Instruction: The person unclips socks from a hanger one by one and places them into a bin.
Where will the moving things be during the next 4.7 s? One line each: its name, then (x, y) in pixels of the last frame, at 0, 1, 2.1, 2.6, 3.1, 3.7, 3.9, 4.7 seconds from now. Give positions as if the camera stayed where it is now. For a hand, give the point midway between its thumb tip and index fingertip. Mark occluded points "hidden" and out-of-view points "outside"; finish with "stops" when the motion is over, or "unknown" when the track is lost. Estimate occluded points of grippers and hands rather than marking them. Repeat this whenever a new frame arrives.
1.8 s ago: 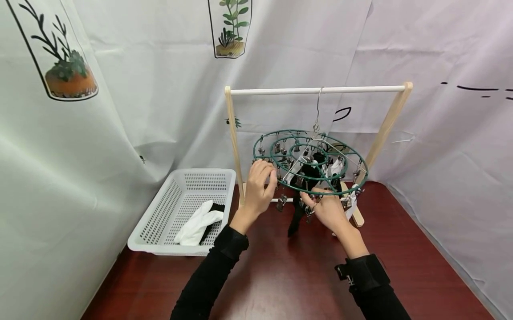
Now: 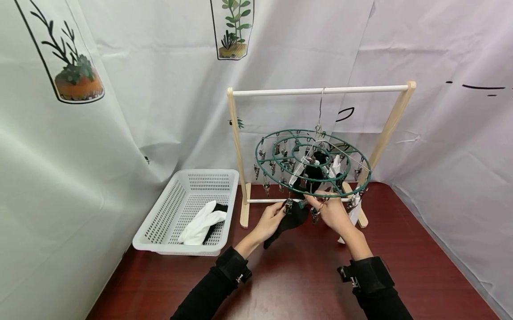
black sock: (289, 223) (219, 205) (210, 218) (202, 225) stops
left hand: (292, 210) (220, 192) (208, 221) (297, 183) (327, 193) (293, 184) (283, 179) (274, 168)

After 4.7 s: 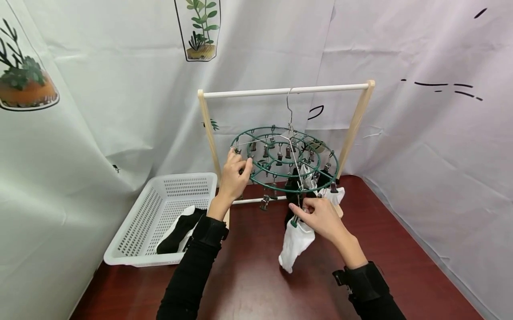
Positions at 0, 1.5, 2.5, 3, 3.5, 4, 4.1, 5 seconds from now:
white sock: (295, 244) (283, 242) (280, 238) (266, 233) (216, 210) (187, 206) (186, 209) (191, 222)
left hand: (250, 168) (287, 234) (285, 228) (270, 224) (225, 196) (195, 193) (193, 196) (198, 214)

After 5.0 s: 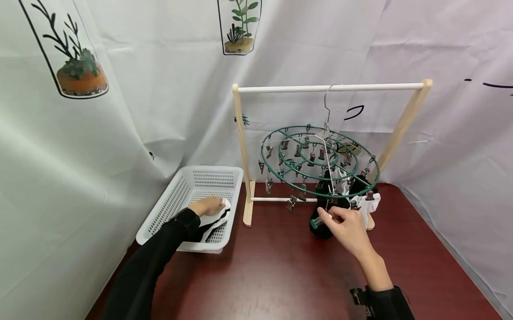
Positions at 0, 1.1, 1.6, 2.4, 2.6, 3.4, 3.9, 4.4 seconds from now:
white sock: (215, 214) (202, 214) stops
black sock: (321, 224) (321, 224) (321, 224) (321, 224) (321, 224) (321, 224) (321, 224) (289, 226)
left hand: (223, 207) (327, 195) (319, 195) (292, 186) (289, 184) (279, 175) (267, 179) (288, 213)
right hand: (331, 220) (326, 222) (320, 219) (345, 217) (335, 211) (301, 203) (304, 204) (306, 203)

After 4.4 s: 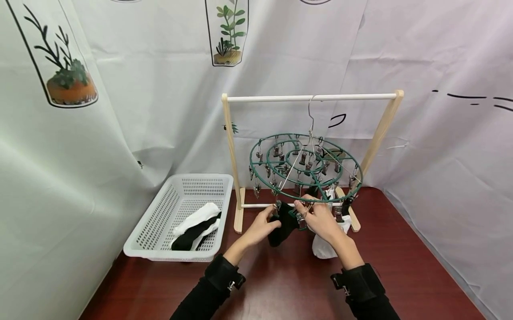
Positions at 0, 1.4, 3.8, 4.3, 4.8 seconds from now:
black sock: (283, 225) (275, 231) (197, 233) (187, 230) (187, 230)
left hand: (280, 216) (273, 224) (198, 229) (233, 195) (325, 194)
right hand: (297, 205) (307, 211) (312, 215) (311, 214) (316, 214)

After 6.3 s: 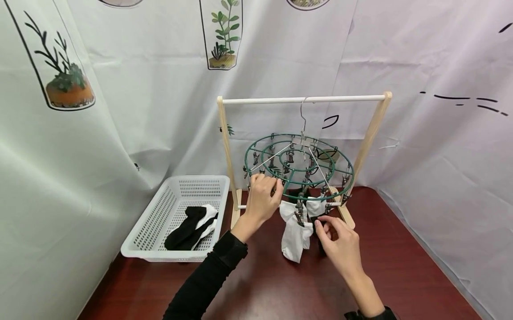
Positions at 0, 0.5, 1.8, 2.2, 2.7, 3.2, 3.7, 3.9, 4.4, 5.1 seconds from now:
white sock: (294, 239) (294, 239) (290, 246) (280, 247) (279, 245) (265, 241) (217, 211) (199, 212) (195, 218) (200, 224)
left hand: (279, 188) (274, 185) (292, 229) (289, 234) (286, 233) (270, 229) (223, 196) (208, 196) (194, 203) unknown
right hand: (320, 225) (298, 220) (298, 221) (300, 220) (304, 221) stops

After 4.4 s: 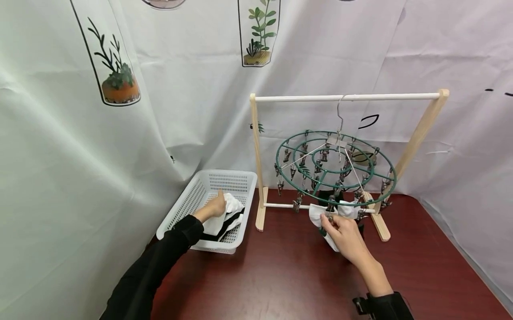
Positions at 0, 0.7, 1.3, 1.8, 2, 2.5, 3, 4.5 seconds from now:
right hand: (332, 227) (332, 228) (326, 227) (324, 227) (323, 228) (343, 224) (336, 223) (336, 227)

